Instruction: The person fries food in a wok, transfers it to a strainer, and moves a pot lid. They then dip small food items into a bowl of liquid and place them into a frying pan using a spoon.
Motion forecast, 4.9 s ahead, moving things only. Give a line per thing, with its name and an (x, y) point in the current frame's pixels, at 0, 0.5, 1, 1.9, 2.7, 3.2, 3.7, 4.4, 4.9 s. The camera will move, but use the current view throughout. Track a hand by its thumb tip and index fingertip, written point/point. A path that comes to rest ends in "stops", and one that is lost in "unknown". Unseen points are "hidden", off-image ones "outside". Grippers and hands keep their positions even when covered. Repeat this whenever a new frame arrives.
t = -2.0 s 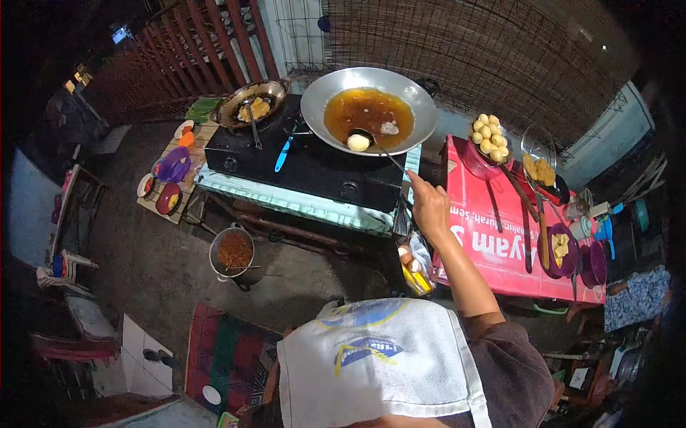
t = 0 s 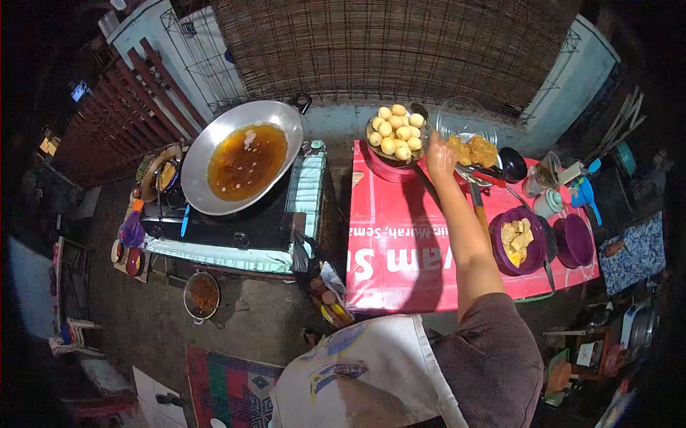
metal ladle: (428, 122) (450, 107) (472, 148) hidden hidden hidden hidden hidden hidden
long metal spatula: (159, 198) (159, 198) (159, 198) (150, 192) (162, 177) (159, 186) (150, 185) (143, 193) (150, 180)
battered fritter pieces: (166, 175) (166, 175) (166, 175) (166, 175) (161, 178) (158, 172) (154, 177) (156, 186) (162, 177)
right hand: (435, 144)/(436, 136) (468, 136)/(467, 131) (482, 166)/(480, 163) (152, 215)/(151, 205) (151, 167)/(157, 163) (156, 199)/(159, 195) (154, 208)/(152, 197) (146, 211)/(142, 203) (149, 197)/(149, 190)

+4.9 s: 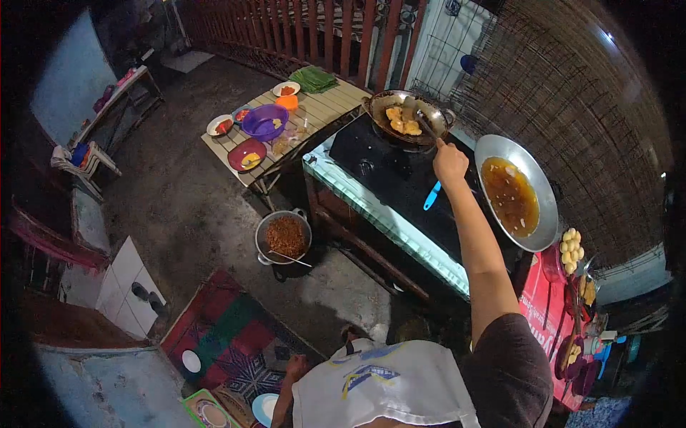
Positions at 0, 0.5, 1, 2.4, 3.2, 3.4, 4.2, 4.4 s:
long metal spatula: (426, 124) (429, 126) (438, 151) hidden hidden hidden hidden hidden
dark grey cloth: hidden hidden hidden (579, 364) (579, 364) (579, 364) (586, 371) (591, 375)
left hand: (305, 363)/(305, 358) (306, 364)/(303, 360) (307, 356)/(305, 352) (427, 368)/(421, 371) (572, 398)/(569, 399) (583, 387)/(581, 388) (590, 376)/(591, 372) (606, 373)/(605, 372)
right hand: (443, 151)/(439, 141) (437, 145)/(436, 136) (436, 191)/(432, 179) (496, 410)/(496, 405) (572, 378)/(575, 377) (570, 380)/(572, 378) (581, 386)/(584, 382) (588, 385)/(584, 384)

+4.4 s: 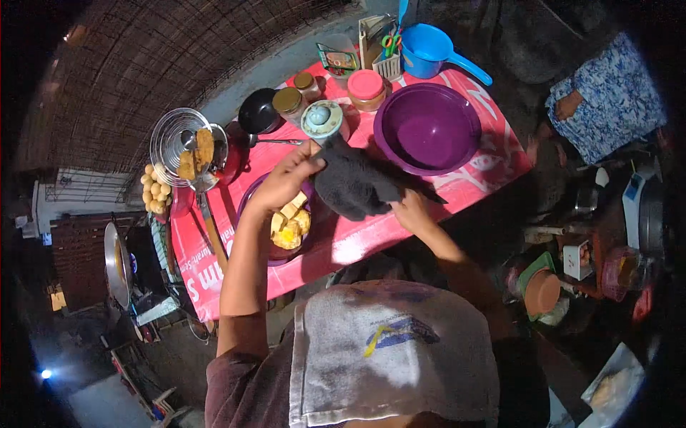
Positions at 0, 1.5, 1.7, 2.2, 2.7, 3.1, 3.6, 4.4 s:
dark grey cloth: (352, 180) (594, 257) (590, 255) (650, 253) hidden (665, 238) (663, 228) (658, 232)
left hand: (324, 171)/(326, 163) (595, 272)/(606, 243) (593, 253)/(609, 243) (658, 242)/(662, 234) unknown
right hand: (384, 192)/(384, 189) (583, 294)/(594, 281) (588, 281)/(594, 270) (652, 271)/(654, 263) unknown

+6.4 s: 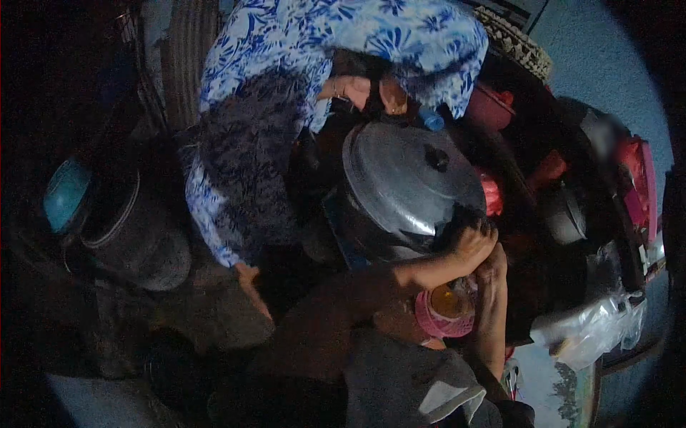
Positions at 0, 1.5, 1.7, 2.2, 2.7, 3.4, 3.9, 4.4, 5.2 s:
dark grey cloth: (463, 227) (361, 321) (341, 325) (327, 345) (334, 360) hidden hidden outside outside
large aluminium pot with lid: (413, 187) (321, 278) (311, 284) (301, 300) (307, 322) (330, 366) (373, 383) (390, 415) outside
left hand: (485, 242)/(488, 229) (361, 326)/(360, 320) (343, 325)/(340, 317) (288, 402)/(275, 400) outside outside outside outside outside
right hand: (480, 242)/(477, 232) (365, 321)/(363, 314) (347, 322)/(346, 316) (336, 336)/(332, 330) (348, 355)/(342, 349) (360, 407)/(355, 400) (383, 424)/(378, 418) outside outside

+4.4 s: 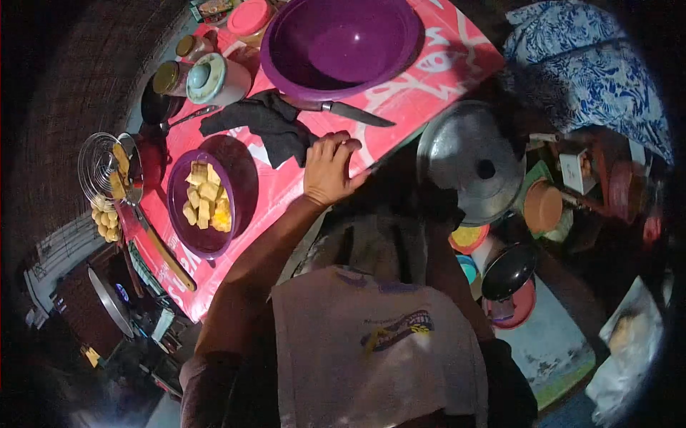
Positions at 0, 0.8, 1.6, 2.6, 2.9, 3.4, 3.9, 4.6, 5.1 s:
dark grey cloth: (437, 203) (373, 271) (314, 302) (281, 339) (262, 349) (251, 356) (241, 360) (229, 371) (228, 378)
large aluminium pot with lid: (472, 163) (414, 227) (357, 273) (313, 323) (291, 338) (275, 344) (264, 352) (247, 364) (242, 371)
left hand: (365, 170)/(356, 146) (217, 310)/(209, 298) (212, 310)/(204, 303) (208, 368)/(206, 367) (203, 366)/(202, 364) (199, 366)/(200, 366) (189, 379)/(191, 377) (183, 366)/(183, 363) (196, 379)/(196, 375)
right hand: (433, 206)/(439, 199) (369, 277)/(379, 271) (318, 310)/(318, 300) (285, 347)/(282, 341) (257, 354)/(266, 353) (255, 363)/(251, 357) (245, 367)/(243, 362) (232, 375)/(232, 373) (230, 382)/(230, 378)

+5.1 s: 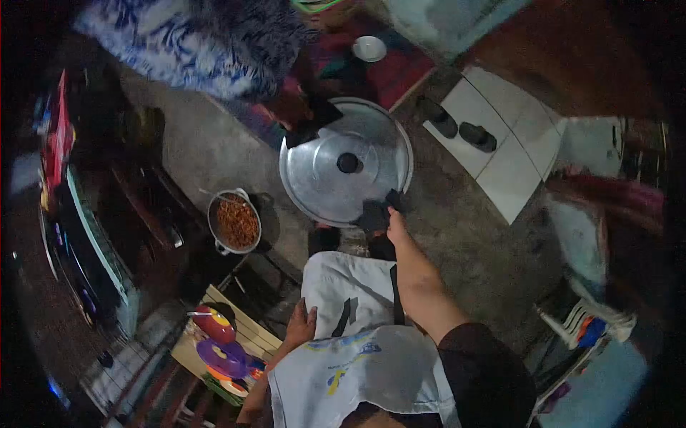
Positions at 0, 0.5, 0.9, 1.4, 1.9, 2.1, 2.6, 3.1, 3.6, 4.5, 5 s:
dark grey cloth: (381, 213) (409, 237) (414, 238) (415, 238) (425, 245) (401, 233) (263, 177) (154, 86) (81, 115) (48, 130) (52, 145)
large aluminium pot with lid: (345, 162) (391, 191) (394, 195) (392, 195) (393, 198) (393, 198) hidden hidden hidden hidden hidden
left hand: (316, 312)/(303, 302) (344, 299)/(330, 271) (354, 290)/(343, 261) (352, 282)/(340, 254) (325, 312)/(315, 300) (314, 300)/(314, 290) (233, 287)/(240, 279) (123, 189)/(132, 187) unknown
right hand: (388, 206)/(391, 211) (423, 234)/(423, 235) (425, 234)/(427, 238) (423, 238)/(428, 241) (423, 252)/(436, 240) (394, 248)/(408, 228) (239, 196)/(242, 166) (128, 90)/(132, 81) (61, 117)/(64, 114) unknown

